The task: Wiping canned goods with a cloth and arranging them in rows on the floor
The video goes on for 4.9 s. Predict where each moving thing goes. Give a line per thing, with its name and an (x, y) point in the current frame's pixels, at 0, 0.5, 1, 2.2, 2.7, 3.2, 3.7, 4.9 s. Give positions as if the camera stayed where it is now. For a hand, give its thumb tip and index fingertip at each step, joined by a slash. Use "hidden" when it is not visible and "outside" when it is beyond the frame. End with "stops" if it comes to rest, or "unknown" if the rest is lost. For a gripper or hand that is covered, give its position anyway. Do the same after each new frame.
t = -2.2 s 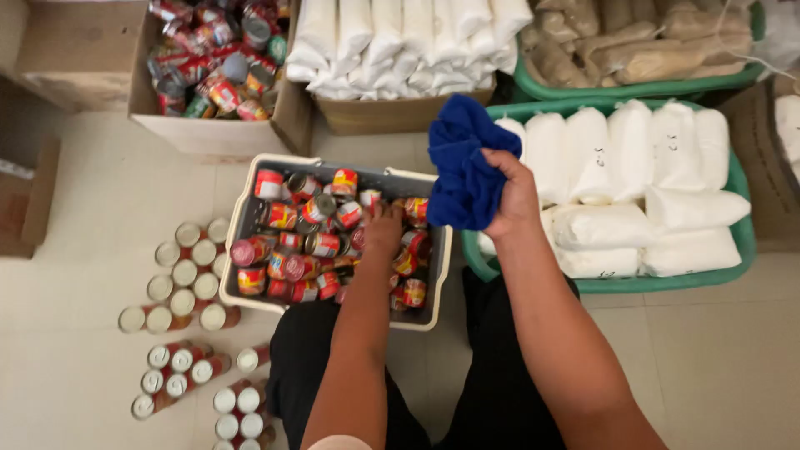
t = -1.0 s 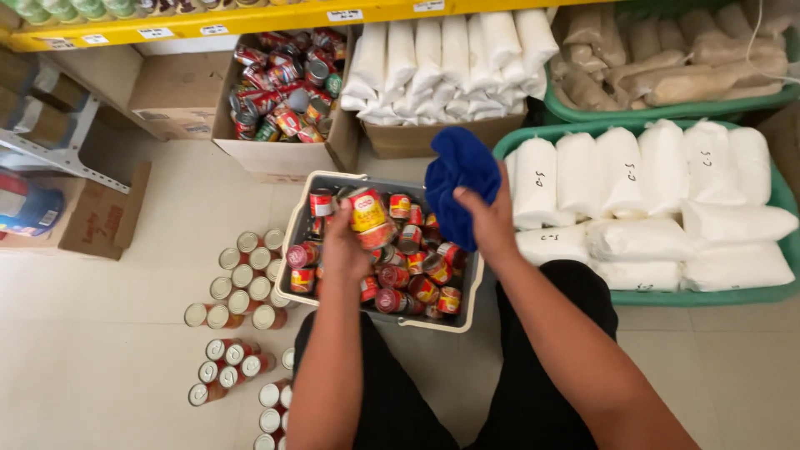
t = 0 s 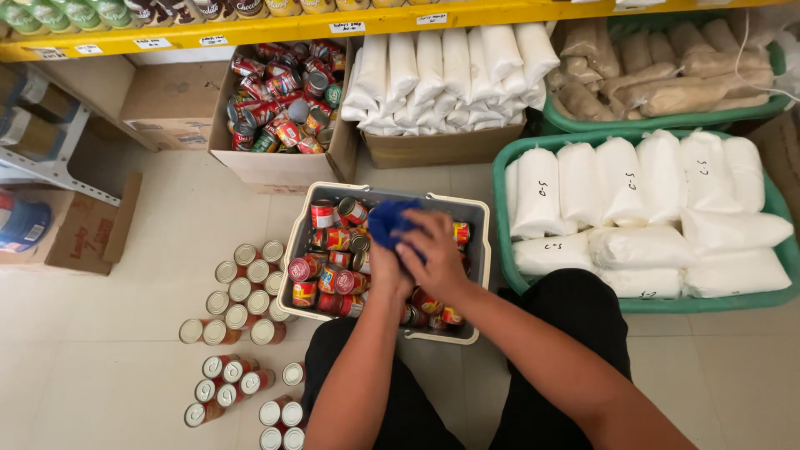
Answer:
blue cloth: (392, 221) (464, 189) (412, 216) (465, 192) (397, 231) (414, 213) (414, 208) (407, 228)
red and yellow can with silver pull-tab lid: (408, 237) (414, 238) (407, 249) (425, 242) (419, 245) (414, 248) (414, 245) hidden
left hand: (370, 210)/(394, 214) (381, 212)/(409, 221) (382, 217)/(400, 219) (394, 213)/(420, 227) (410, 216)/(430, 217) (386, 215)/(403, 221) (389, 210)/(408, 217) (385, 214)/(403, 224)
right hand: (398, 245)/(395, 238) (461, 181)/(492, 151) (411, 228)/(410, 215) (463, 184)/(504, 154) (399, 239)/(411, 200) (412, 218)/(418, 202) (417, 215)/(427, 202) (395, 247)/(400, 220)

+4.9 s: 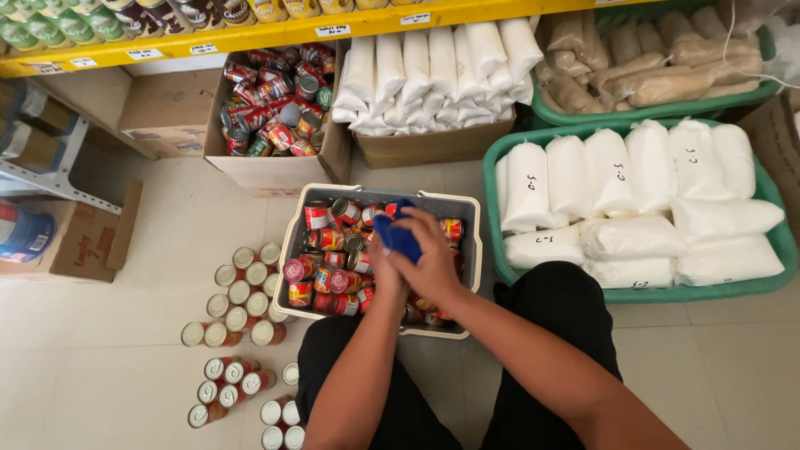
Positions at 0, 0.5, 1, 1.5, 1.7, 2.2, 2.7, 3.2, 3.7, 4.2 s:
blue cloth: (398, 234) (383, 244) (425, 207) (398, 234) (395, 239) (393, 240) (458, 188) (399, 235) (404, 239) (410, 244)
red and yellow can with silver pull-tab lid: hidden hidden (379, 236) (377, 230) (377, 230) (379, 230) (370, 217) (380, 222) (390, 226) (388, 229)
left hand: (378, 220)/(396, 229) (379, 223)/(388, 224) (346, 220)/(371, 225) (357, 219)/(380, 229) (357, 215)/(379, 229) (355, 219)/(377, 228) (405, 226)/(369, 196) (412, 236)/(399, 208) (412, 238)/(401, 212) (407, 235)/(393, 213)
right hand: (387, 252)/(390, 226) (384, 273)/(377, 238) (415, 213)/(421, 208) (392, 261)/(393, 233) (388, 259)/(392, 240) (401, 258)/(392, 233) (455, 197)/(466, 164) (410, 255)/(387, 234) (421, 261)/(401, 235) (423, 263)/(408, 238)

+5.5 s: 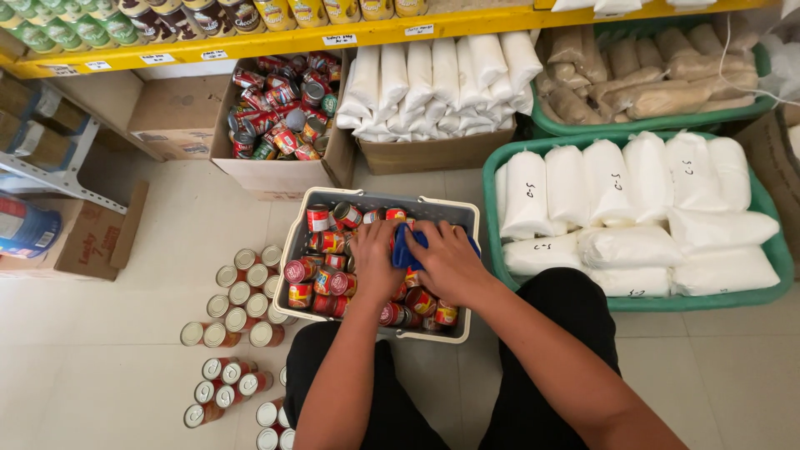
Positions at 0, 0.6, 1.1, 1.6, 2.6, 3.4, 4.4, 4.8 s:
blue cloth: (410, 246) (409, 262) (401, 255) (407, 255) (511, 199) (496, 215) (493, 216) (513, 209)
red and yellow can with silver pull-tab lid: hidden (393, 238) (392, 239) (392, 241) (274, 277) (221, 440) (223, 421) (224, 413)
left hand: (404, 246)/(404, 227) (399, 248)/(396, 229) (397, 241)/(400, 232) (388, 258)/(395, 228) (301, 272)/(263, 264) (221, 437)/outside (195, 395)/(193, 395) (302, 267)/(306, 273)
right hand: (422, 274)/(405, 238) (422, 281)/(401, 253) (421, 278)/(393, 246) (419, 281)/(411, 255) (518, 198)/(509, 176) (496, 203)/(482, 194) (499, 215)/(496, 191) (518, 209)/(513, 189)

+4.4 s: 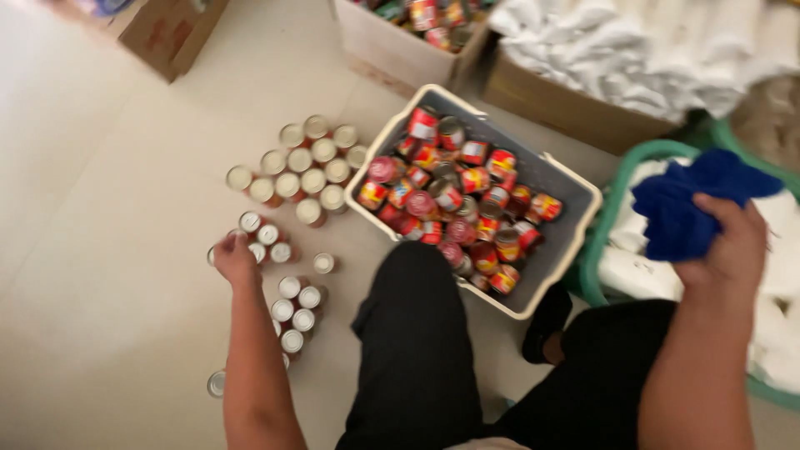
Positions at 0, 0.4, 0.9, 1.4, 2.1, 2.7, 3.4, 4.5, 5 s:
blue cloth: (690, 202) (727, 207) (759, 195) (741, 190) (730, 189) (707, 186) (570, 183) (593, 182) (588, 183)
red and yellow can with silver pull-tab lid: (272, 272) (288, 266) stops
small red and yellow can with red lid: hidden hidden hidden hidden (478, 196) (521, 156) hidden (548, 194) (537, 186)
left hand: (239, 235)/(236, 234) (442, 162)/(437, 170) (437, 199)/(432, 189) (424, 193)/(424, 177) (489, 212)/(478, 190) (516, 144)/(514, 123) (506, 146)/(530, 156) (555, 165)/(557, 158) (539, 158)/(550, 155)
right hand: (705, 206)/(712, 175) (740, 210)/(742, 183) (772, 202)/(777, 173) (741, 182)/(765, 180) (729, 178)/(749, 177) (698, 184)/(719, 174) (543, 210)/(552, 183) (601, 169)/(596, 169) (598, 174)/(608, 159)

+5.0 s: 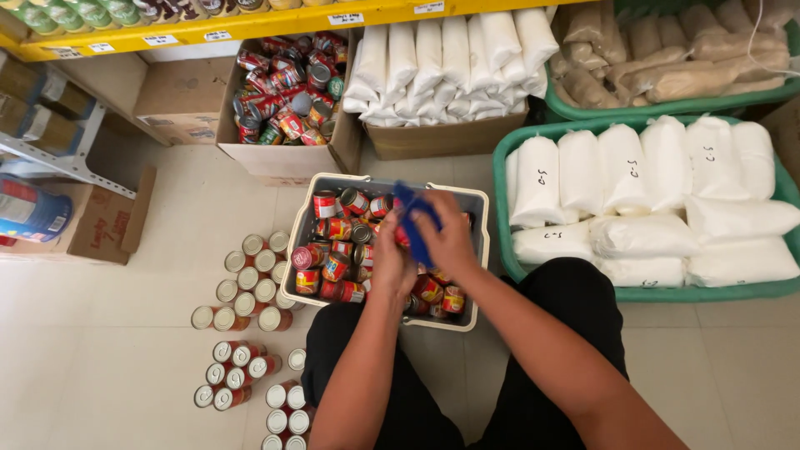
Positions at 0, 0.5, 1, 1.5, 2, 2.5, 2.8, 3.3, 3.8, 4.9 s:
blue cloth: (414, 222) (423, 212) (396, 232) (433, 256) (419, 290) (416, 295) (416, 291) (440, 287) (445, 299) (435, 297)
small red and yellow can with red lid: (401, 235) (406, 241) (409, 253) (412, 266) (407, 276) (402, 285) (408, 272) (418, 284) (421, 282) (407, 277)
left hand: (389, 215)/(400, 208) (386, 225)/(401, 213) (378, 221)/(402, 218) (428, 277)/(422, 246) (424, 298)/(428, 270) (415, 297)/(409, 271) (414, 291)/(420, 269) (432, 292)/(424, 247) (425, 296)/(424, 252) (418, 286)/(412, 259)
right hand: (417, 213)/(417, 200) (418, 212)/(421, 207) (401, 238)/(395, 215) (435, 257)/(437, 239) (423, 310)/(415, 297) (422, 308)/(418, 300) (418, 306)/(411, 296) (433, 282)/(432, 277) (437, 288)/(441, 283) (432, 299)/(423, 290)

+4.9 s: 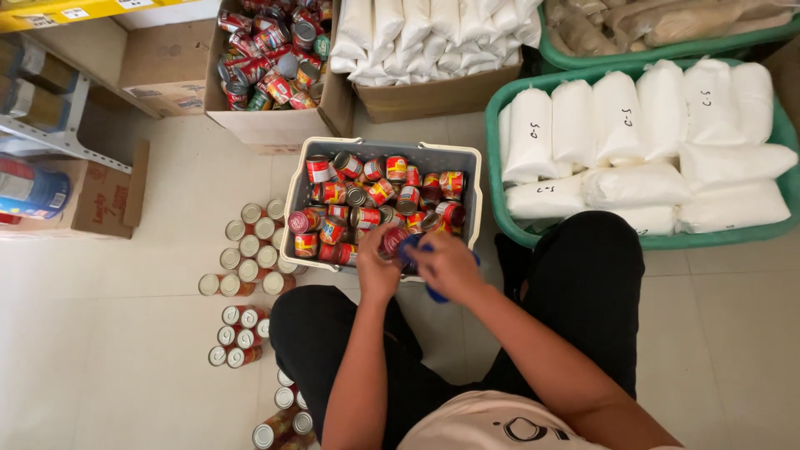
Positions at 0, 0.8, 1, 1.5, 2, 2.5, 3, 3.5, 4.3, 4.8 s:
blue cloth: (422, 262) (419, 290) (422, 284) hidden hidden hidden (451, 261) (468, 239) (449, 231) (452, 244)
small red and yellow can with red lid: (392, 244) (392, 236) (355, 250) (303, 445) (340, 404) (343, 389) hidden hidden hidden hidden
small red and yellow can with red lid: hidden hidden hidden hidden hidden hidden (407, 267) (404, 260) (400, 246) (407, 244)
left hand: (405, 252)/(396, 225) (408, 242)/(378, 223) (372, 257)/(334, 238) (310, 436)/outside (348, 395)/(329, 413) (352, 401)/(333, 395) (288, 300)/(264, 295) (414, 265)/(392, 250) (390, 251)/(386, 218) (394, 241)/(396, 216)
right hand: (419, 264)/(410, 256) (409, 281)/(407, 273) (420, 271)/(420, 265) (450, 264)/(451, 265) (448, 272)/(449, 275) (451, 271)/(450, 278) (459, 243)/(462, 242) (476, 221)/(478, 224) (454, 212)/(458, 202) (452, 231)/(459, 217)

